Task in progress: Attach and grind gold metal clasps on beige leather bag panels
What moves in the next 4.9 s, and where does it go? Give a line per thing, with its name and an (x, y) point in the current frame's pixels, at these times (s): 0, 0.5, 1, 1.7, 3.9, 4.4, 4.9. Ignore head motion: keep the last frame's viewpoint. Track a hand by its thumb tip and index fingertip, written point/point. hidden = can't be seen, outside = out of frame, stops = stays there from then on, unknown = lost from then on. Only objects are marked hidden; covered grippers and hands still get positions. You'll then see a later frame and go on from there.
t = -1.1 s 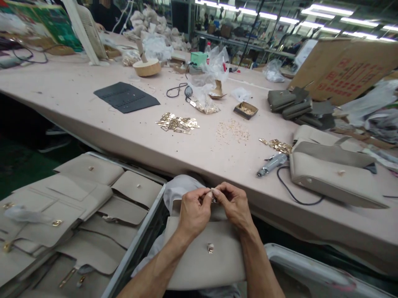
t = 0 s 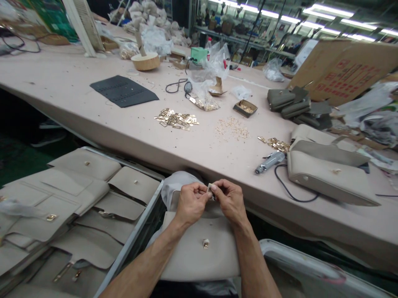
beige leather bag: (202, 247) (200, 248) (202, 237) (200, 241) hidden hidden hidden
right hand: (212, 186)/(213, 191) (210, 184)/(211, 191) (210, 182)/(211, 192) (211, 178)/(210, 190) (193, 142)/(195, 141) unknown

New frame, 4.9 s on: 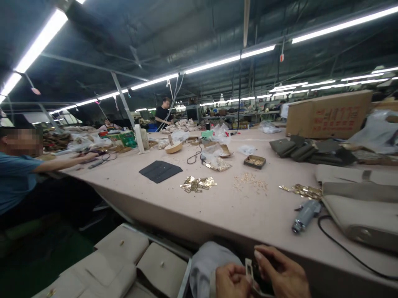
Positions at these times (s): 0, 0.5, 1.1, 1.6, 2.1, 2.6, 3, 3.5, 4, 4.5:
gold metal clasp: (249, 270) (254, 269) (253, 273) (254, 273) (255, 273) (255, 273) (254, 273) (254, 275) (255, 276) (255, 278)
left hand: (255, 267)/(248, 267) (258, 275)/(259, 271) (256, 276)/(259, 272) (258, 278)/(260, 272) (257, 278)/(259, 267) (257, 277)/(260, 268) (257, 277)/(260, 270) (258, 279)/(262, 277) (257, 278)/(259, 271) (257, 282)/(259, 273)
right hand: (253, 253)/(254, 249) (257, 256)/(256, 254) (251, 259)/(250, 257) (254, 262)/(249, 257) (257, 265)/(250, 258) (257, 265)/(249, 258) (255, 263)/(250, 259) (255, 267)/(248, 260) (257, 270)/(249, 261) (257, 273)/(247, 261)

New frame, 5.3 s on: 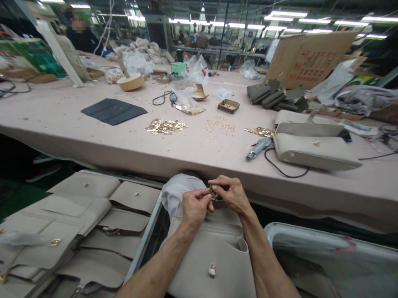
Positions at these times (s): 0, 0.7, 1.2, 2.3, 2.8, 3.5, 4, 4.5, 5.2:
beige leather bag: (211, 258) (217, 231) (217, 226) (226, 201) (225, 201) (225, 201) (224, 202) (223, 204) (215, 238)
gold metal clasp: (212, 193) (207, 192) (205, 192) (209, 185) stops
grey corded electric screwdriver: (259, 148) (259, 148) (256, 144) (232, 129) (230, 130) (230, 130) (231, 130) (231, 130) (249, 134)
left hand: (214, 196)/(216, 191) (212, 192)/(213, 200) (209, 191)/(211, 200) (212, 184)/(213, 195) unknown
right hand: (213, 188)/(208, 186) (249, 152)/(254, 151) (251, 139)/(256, 141) (230, 120)/(232, 123) (228, 120)/(230, 123) (227, 120)/(229, 123) (228, 119)/(230, 123) (228, 120)/(231, 124) (245, 123)/(247, 128)

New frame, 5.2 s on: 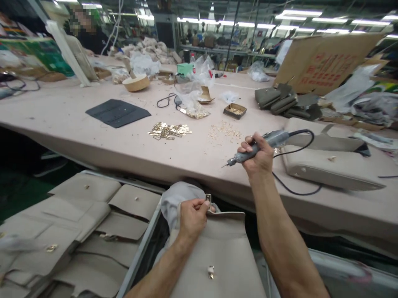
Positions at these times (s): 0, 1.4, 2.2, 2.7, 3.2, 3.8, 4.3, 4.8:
beige leather bag: (215, 261) (207, 278) (210, 279) (211, 272) (218, 251) (221, 242) stops
grey corded electric screwdriver: (258, 147) (232, 185) (273, 191) (270, 182) (263, 150) (255, 150) stops
left hand: (211, 199)/(213, 206) (209, 208)/(214, 215) (211, 209)/(215, 206) (213, 206)/(213, 205) (211, 206)/(213, 205) (211, 204)/(213, 205) (210, 204)/(212, 205) (208, 205)/(211, 205)
right hand: (254, 134)/(256, 139) (207, 186)/(215, 190) (264, 180)/(264, 183) (263, 171)/(262, 176) (265, 139)/(267, 142) (256, 138)/(258, 141) stops

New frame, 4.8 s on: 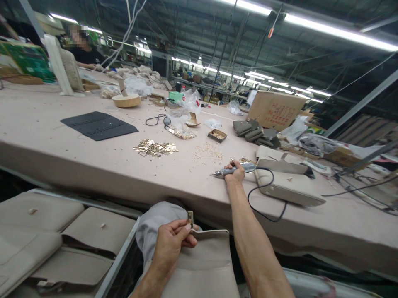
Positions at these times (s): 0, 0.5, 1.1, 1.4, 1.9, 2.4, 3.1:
beige leather bag: (203, 267) (203, 268) (194, 294) (194, 294) (198, 279) (198, 277) outside
grey corded electric screwdriver: (235, 171) (235, 171) (241, 178) (241, 186) (243, 174) (245, 177) (224, 204)
right hand: (234, 161)/(236, 163) (234, 160)/(237, 163) (239, 167)/(241, 170) (238, 173)/(240, 176) (240, 164)/(244, 167) (245, 163)/(246, 169) (210, 197)/(213, 201)

